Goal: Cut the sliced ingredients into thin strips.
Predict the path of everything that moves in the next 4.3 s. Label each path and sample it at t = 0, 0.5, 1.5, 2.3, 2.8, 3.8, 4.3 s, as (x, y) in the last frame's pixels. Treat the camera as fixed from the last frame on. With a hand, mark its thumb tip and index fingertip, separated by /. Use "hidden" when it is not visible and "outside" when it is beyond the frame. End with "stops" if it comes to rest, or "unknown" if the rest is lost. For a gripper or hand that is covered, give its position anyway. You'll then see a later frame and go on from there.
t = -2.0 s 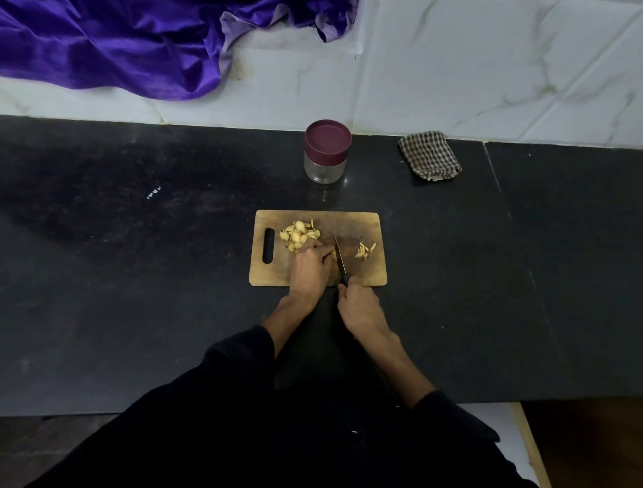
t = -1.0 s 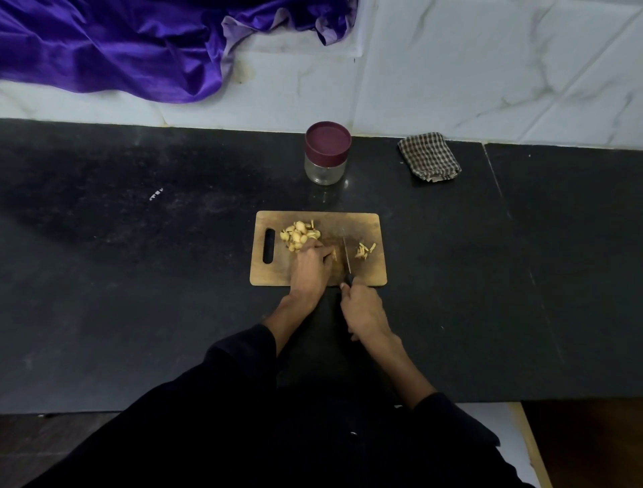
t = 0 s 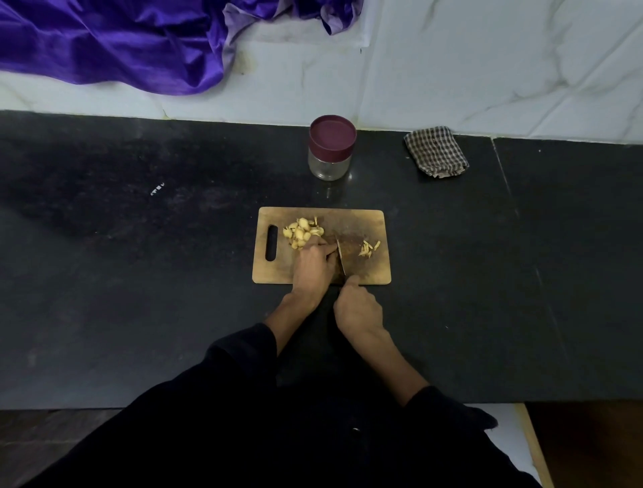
small knife with black handle: (343, 265) (359, 264) (341, 262) (341, 265) (351, 263) (361, 262) (371, 269)
left hand: (332, 252)/(335, 244) (332, 253)/(334, 241) (325, 252)/(332, 241) (324, 253)/(333, 243) (321, 258)/(328, 243) (325, 255)/(332, 243) (343, 255)/(358, 237)
right hand: (349, 292)/(351, 288) (350, 282)/(356, 285) (340, 283)/(345, 290) (339, 295)/(346, 292) (344, 281)/(348, 289) (360, 280)/(364, 279) (371, 285)/(378, 283)

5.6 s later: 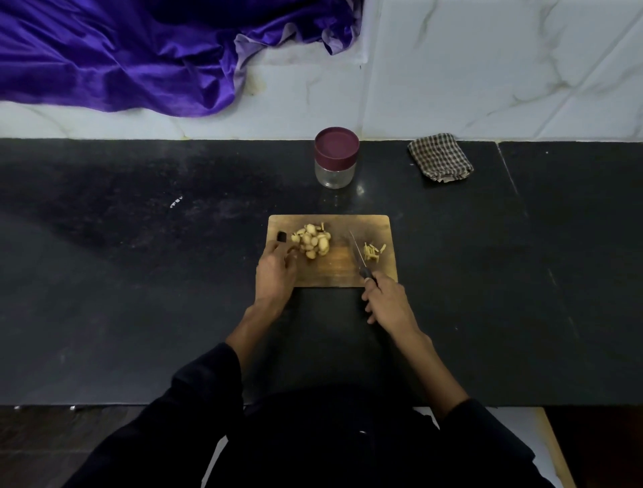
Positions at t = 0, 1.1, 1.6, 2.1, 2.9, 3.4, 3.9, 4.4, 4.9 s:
ginger slice: hidden (323, 258) (349, 257) stops
left hand: (296, 255)/(298, 247) (323, 258)/(322, 247) (349, 261)/(349, 248) stops
right hand: (367, 277)/(361, 278) (361, 272)/(355, 272) (371, 276)/(364, 276) (365, 278)/(363, 277) (363, 273)/(363, 272) (360, 279)/(361, 279) (358, 284)/(362, 283) (360, 293)/(361, 287) (353, 283)/(357, 287)

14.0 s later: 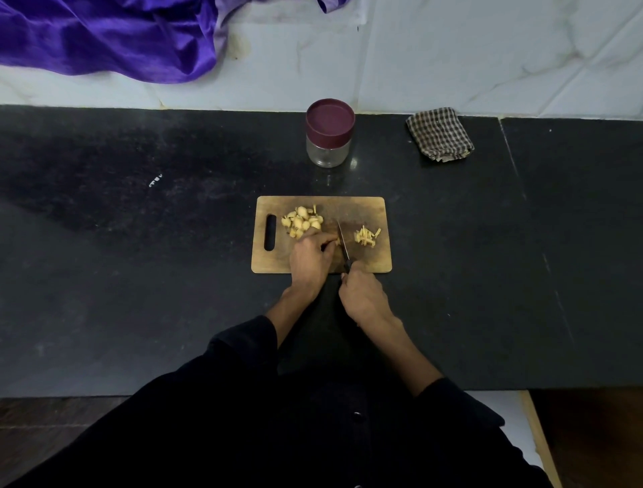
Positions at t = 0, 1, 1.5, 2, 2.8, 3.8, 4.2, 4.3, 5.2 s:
small knife with black handle: (345, 249) (347, 257) (357, 252) (347, 252) (347, 254) (358, 250) (345, 255) (342, 260) (356, 258)
right hand: (343, 273)/(349, 272) (349, 280)/(354, 279) (351, 274)/(356, 275) (344, 275)/(350, 277) (347, 277)/(353, 277) (356, 270)/(361, 271) (341, 278)/(348, 278) (340, 279)/(347, 279) (360, 276)/(364, 265)

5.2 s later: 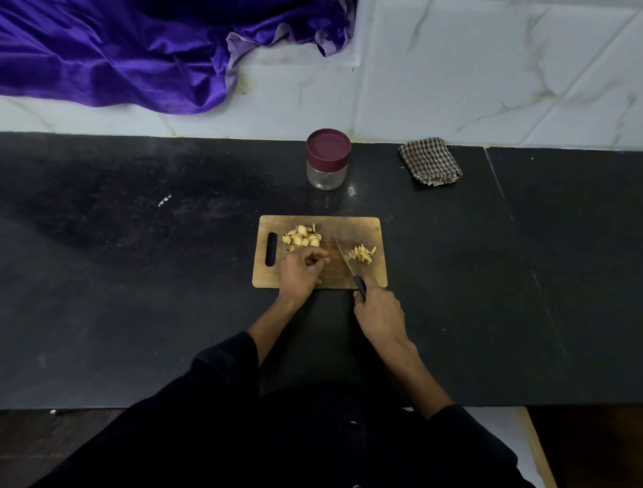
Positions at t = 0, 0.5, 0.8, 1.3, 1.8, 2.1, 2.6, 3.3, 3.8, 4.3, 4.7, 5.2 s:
small knife with black handle: (353, 273) (355, 266) (360, 266) (362, 263) (356, 266) (356, 267) (360, 265) (358, 266) (359, 266) (358, 267) (358, 268) (350, 267)
left hand: (324, 258)/(325, 253) (313, 256)/(319, 242) (337, 263)/(351, 248) (313, 265)/(319, 250) (302, 255)/(296, 242) (296, 245)/(295, 238) (326, 265)/(330, 256) (307, 251)/(308, 247) (333, 268)/(333, 262) (334, 265)/(334, 255) (328, 262)/(330, 249) (326, 262)/(326, 248)
right hand: (356, 290)/(360, 280) (356, 281)/(365, 274) (360, 283)/(368, 275) (365, 278)/(363, 277) (360, 281)/(361, 276) (360, 281)/(362, 276) (364, 280)/(364, 276) (362, 281)/(363, 274) (364, 281)/(363, 277) (363, 281)/(364, 277) (362, 283)/(362, 278) (355, 282)/(350, 289)

